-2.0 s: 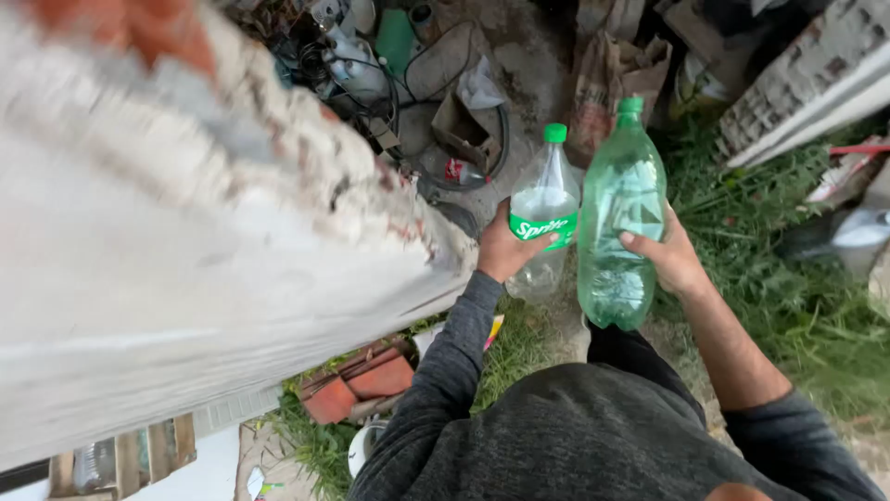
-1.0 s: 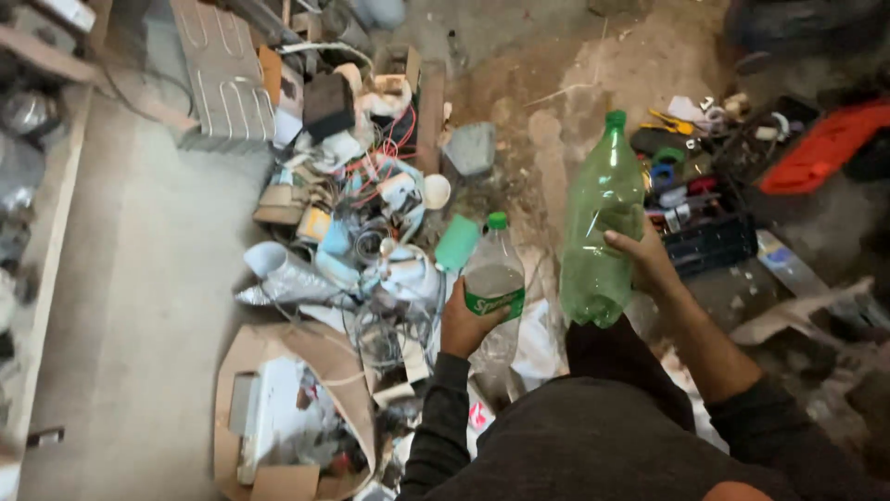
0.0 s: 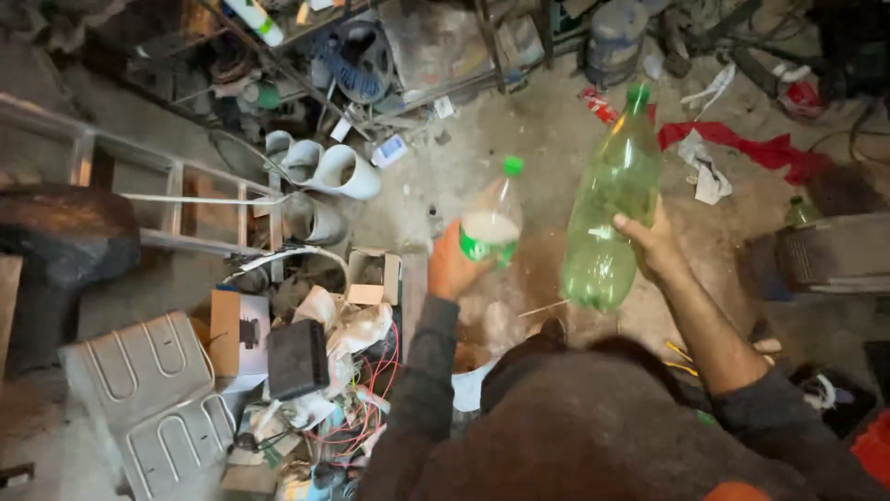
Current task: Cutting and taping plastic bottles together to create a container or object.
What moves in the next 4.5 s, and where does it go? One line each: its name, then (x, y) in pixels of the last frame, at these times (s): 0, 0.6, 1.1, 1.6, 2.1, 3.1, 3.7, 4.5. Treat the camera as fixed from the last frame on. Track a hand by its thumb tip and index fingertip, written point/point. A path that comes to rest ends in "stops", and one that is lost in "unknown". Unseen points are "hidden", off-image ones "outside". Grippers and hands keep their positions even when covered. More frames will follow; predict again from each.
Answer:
clear Sprite bottle: (489, 237) outside outside outside outside stops
large green plastic bottle: (612, 206) outside outside outside outside outside outside outside
left hand: (499, 256)/(474, 223) outside outside outside outside outside outside outside
right hand: (623, 212)/(634, 179) outside outside outside outside outside outside outside

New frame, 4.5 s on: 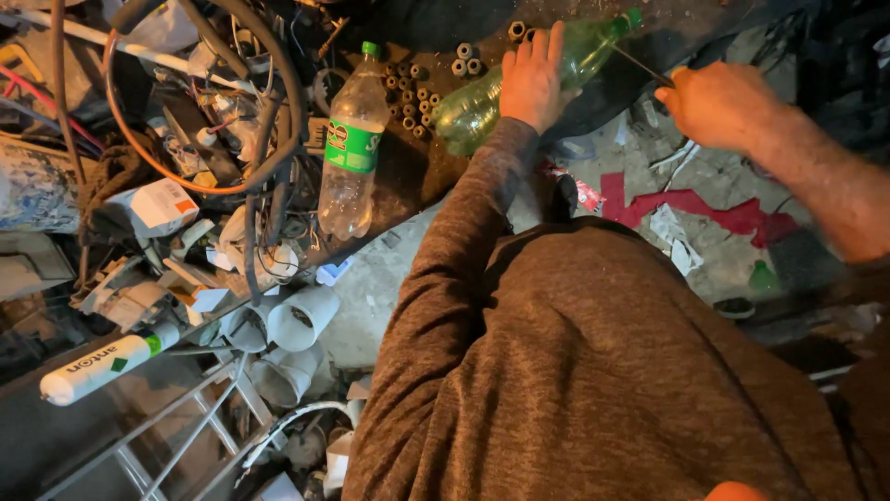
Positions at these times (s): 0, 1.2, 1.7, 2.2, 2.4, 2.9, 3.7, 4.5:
large green plastic bottle: (528, 88) (514, 103) (512, 100) (514, 103) (514, 104) (536, 91) (540, 90) (536, 101)
thin-bladed knife: (654, 74) hidden hidden hidden hidden hidden (600, 95) (609, 104)
left hand: (574, 96)/(554, 21) (559, 85)/(555, 45) (559, 77)/(559, 56) unknown

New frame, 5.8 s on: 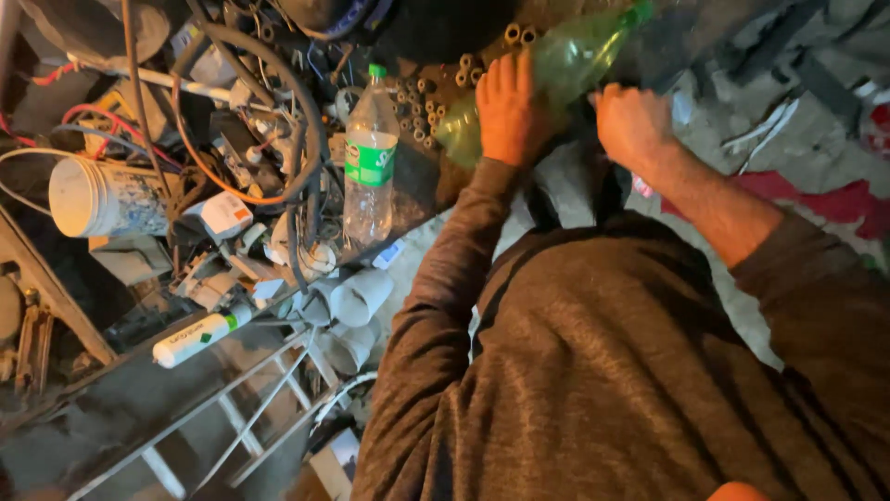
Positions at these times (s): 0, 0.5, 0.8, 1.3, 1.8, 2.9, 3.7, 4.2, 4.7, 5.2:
large green plastic bottle: (528, 92) (520, 102) (512, 103) (525, 111) (509, 108) (524, 105) (503, 116) (480, 115) (465, 117) (474, 116)
green bottle top with neck: hidden (612, 44) (612, 44) (612, 44) (579, 36) (586, 40) (568, 48) (589, 61) (595, 72) (590, 79)
left hand: (553, 104)/(519, 51) (551, 105)/(511, 58) (545, 108)/(510, 59) (550, 113)/(526, 84) (553, 101)/(530, 58) (559, 87)/(551, 63) (542, 119)/(544, 103) (505, 158)/(499, 154) (486, 141)/(476, 131) (503, 159)/(493, 152)
right hand: (591, 100)/(614, 111) (595, 108)/(614, 121) (585, 112)/(602, 122) (596, 105)/(616, 115) (581, 108)/(604, 119) (584, 119)/(598, 129) (594, 122)/(601, 123) (615, 54)/(655, 34) (645, 96)/(666, 76) (627, 130)/(635, 115)

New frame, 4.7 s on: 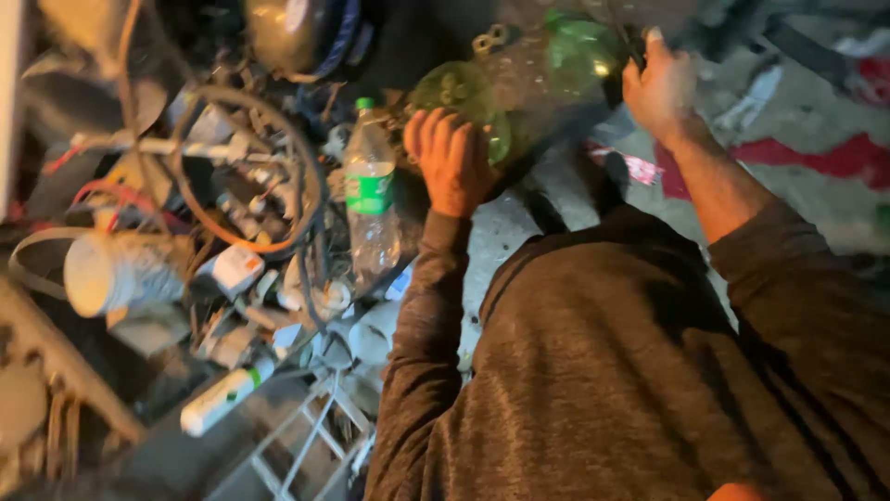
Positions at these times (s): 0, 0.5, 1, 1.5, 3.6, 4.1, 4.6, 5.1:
large green plastic bottle: (462, 111) (470, 110) (453, 138) (469, 108) hidden (503, 85) (493, 85) (481, 70)
green bottle top with neck: (581, 53) (579, 56) (562, 28) (555, 13) hidden hidden hidden hidden
left hand: (486, 133)/(475, 123) (507, 147)/(496, 140) (495, 168)/(484, 168) (489, 154)/(480, 149) (698, 182)/(678, 148) (529, 124)/(476, 67) (526, 104)/(473, 73) (525, 85)/(465, 71)
right hand: (635, 68)/(652, 45) (625, 101)/(630, 85) (606, 40)/(614, 15) outside unknown

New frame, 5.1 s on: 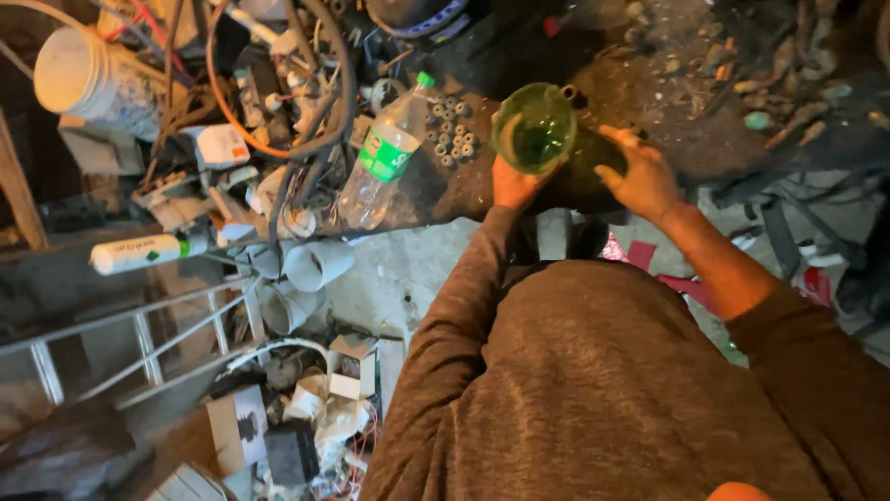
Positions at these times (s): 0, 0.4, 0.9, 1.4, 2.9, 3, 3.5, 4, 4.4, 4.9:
clear Sprite bottle: (384, 156) (384, 156) (384, 156) (357, 182) (225, 121) stops
roll of clear tape: hidden hidden hidden hidden (585, 211) (590, 205) (674, 172) (684, 189) (551, 248) (387, 292)
left hand: (562, 161)/(521, 118) (530, 212)/(495, 177) (417, 211)/(368, 190) (360, 219)/(326, 185) (502, 243)/(504, 223) (544, 235)/(546, 204) (631, 192)/(637, 156) (656, 196)/(649, 162) (515, 250)/(529, 222) (392, 304)/(393, 289)
right hand: (596, 171)/(601, 127) (671, 130)/(676, 111) (603, 179)/(615, 173) (478, 211)/(485, 203) (606, 229)/(606, 218) (613, 221)/(611, 212) (723, 183)/(720, 165) (703, 206)/(712, 195) (575, 263)/(564, 240) (411, 310)/(394, 317)

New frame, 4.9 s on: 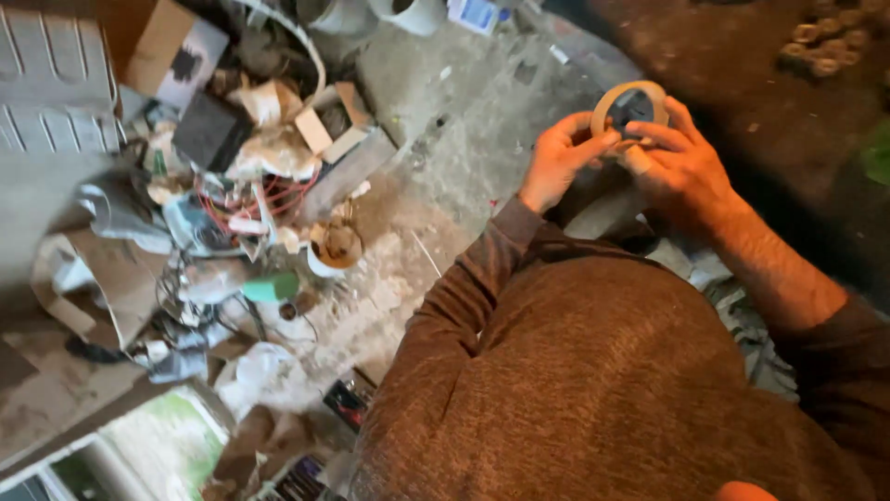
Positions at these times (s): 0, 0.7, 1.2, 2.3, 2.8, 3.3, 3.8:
roll of clear tape: (631, 118) (538, 81) (588, 103) (604, 104) (674, 134) (714, 195) (837, 232)
left hand: (607, 134)/(613, 119) (521, 101)/(514, 74) (566, 81)/(577, 66) (601, 85)/(601, 71) (658, 152)/(659, 145) (697, 187)/(684, 196) (814, 243)/(801, 231)
right hand: (637, 163)/(625, 152) (579, 78)/(589, 45) (644, 81)/(657, 75) (641, 91)/(649, 67) (733, 150)/(734, 125) (794, 256)/(801, 244) (872, 260)/(889, 269)

